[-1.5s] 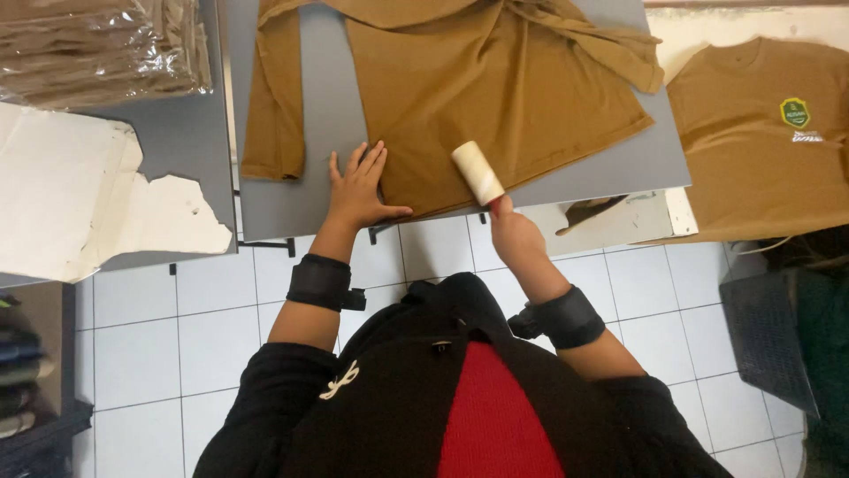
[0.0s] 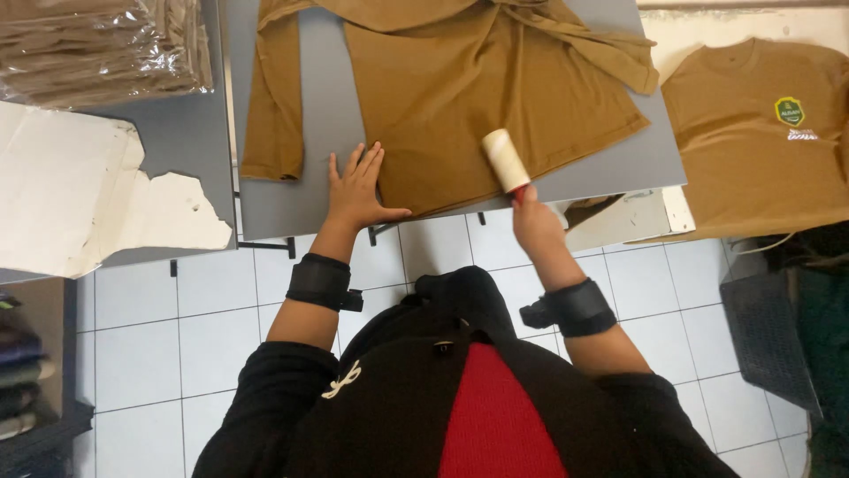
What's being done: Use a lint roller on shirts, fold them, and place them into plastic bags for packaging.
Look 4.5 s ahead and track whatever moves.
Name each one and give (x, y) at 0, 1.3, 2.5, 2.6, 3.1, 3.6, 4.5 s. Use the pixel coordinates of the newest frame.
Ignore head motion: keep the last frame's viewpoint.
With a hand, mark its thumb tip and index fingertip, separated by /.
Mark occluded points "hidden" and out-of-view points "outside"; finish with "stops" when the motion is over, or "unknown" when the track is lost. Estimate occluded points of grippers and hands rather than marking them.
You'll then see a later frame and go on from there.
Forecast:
lint roller with red handle: (507, 165) (524, 172) (603, 153) (581, 156) (643, 145) (597, 158) (595, 159)
right hand: (516, 202)/(531, 198) (533, 209)/(549, 201) (602, 189)/(615, 188) (587, 193)/(599, 192) (636, 182)/(651, 178) (599, 192)/(612, 189) (593, 195)/(606, 194)

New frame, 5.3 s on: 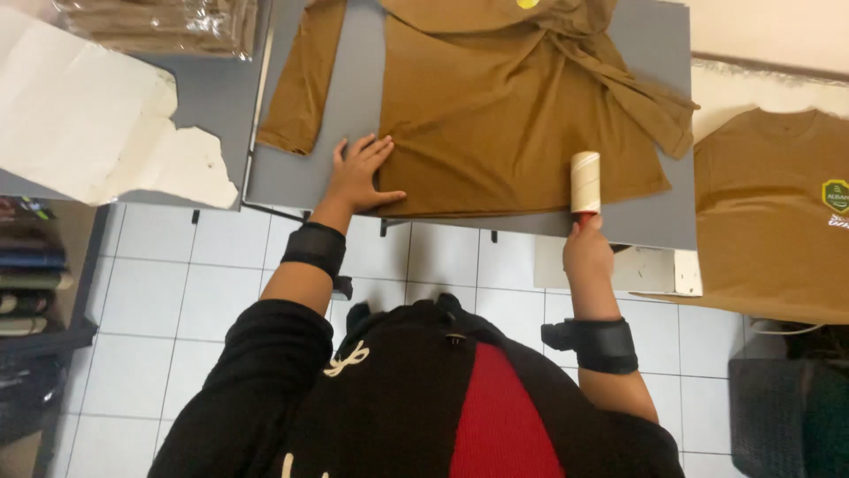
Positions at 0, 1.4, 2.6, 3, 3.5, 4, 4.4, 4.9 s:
lint roller with red handle: (585, 187) (475, 201) (587, 197) (608, 199) (684, 198) (550, 210) (605, 195) (564, 195)
left hand: (402, 193)/(390, 141) (398, 160)/(404, 140) (417, 204)/(410, 145) (416, 202)/(410, 144) (417, 186)/(412, 147) (402, 192)/(394, 147) (410, 201)/(399, 149) (407, 201)/(393, 150)
right hand: (574, 224)/(593, 224) (463, 241)/(478, 241) (581, 234)/(596, 235) (602, 238)/(616, 240) (660, 232)/(677, 235) (562, 244)/(575, 237) (596, 228)/(616, 224) (559, 233)/(578, 229)

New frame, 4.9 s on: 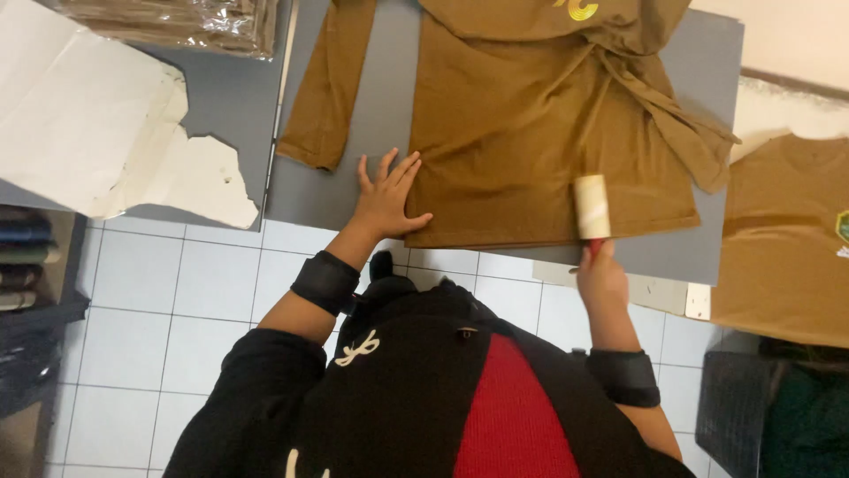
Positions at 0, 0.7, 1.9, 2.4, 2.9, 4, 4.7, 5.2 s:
lint roller with red handle: (592, 211) (661, 218) (687, 209) (640, 202) (572, 211) (704, 245) (694, 194) (795, 127)
brown long-sleeve shirt with yellow print: (537, 106) (537, 106) (537, 106) (537, 106) (537, 106) (545, 129) (549, 135) (555, 125)
left hand: (428, 218)/(414, 162) (453, 239)/(443, 185) (436, 245)/(437, 191) (437, 251)/(430, 198) (433, 235)/(424, 178) (440, 239)/(436, 193) (442, 246)/(439, 183) (441, 247)/(441, 183)
right hand: (583, 252)/(603, 248) (644, 251)/(660, 254) (670, 239)/(677, 246) (639, 238)/(649, 239) (582, 248)/(597, 247) (680, 278)/(706, 278) (701, 243)/(713, 216) (760, 181)/(790, 162)

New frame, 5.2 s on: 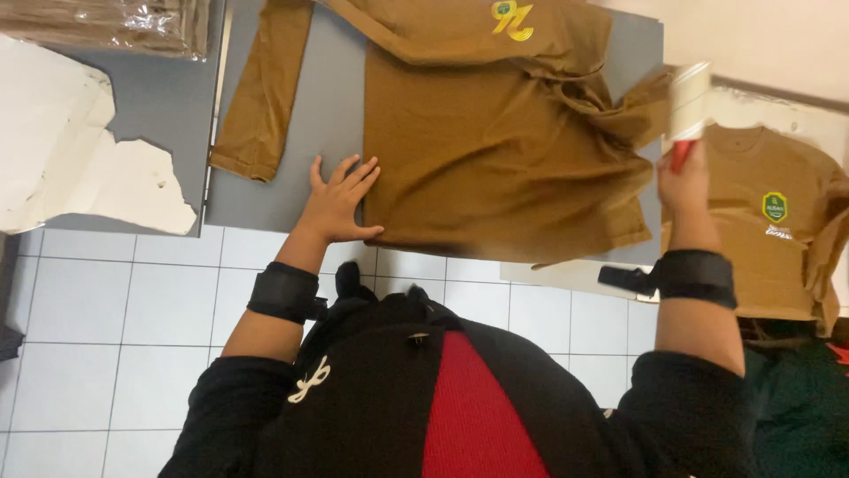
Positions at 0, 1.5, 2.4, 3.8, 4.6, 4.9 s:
lint roller with red handle: (688, 110) (538, 216) (639, 224) (597, 228) (485, 226) (554, 211)
left hand: (379, 232)/(374, 168) (395, 233)/(379, 164) (397, 230)/(380, 162) (392, 239)/(380, 170) stops
right hand: (665, 160)/(687, 142) (544, 251)/(561, 251) (617, 248)/(631, 260) (581, 258)/(597, 266) (498, 260)/(514, 260) (539, 243)/(557, 248)

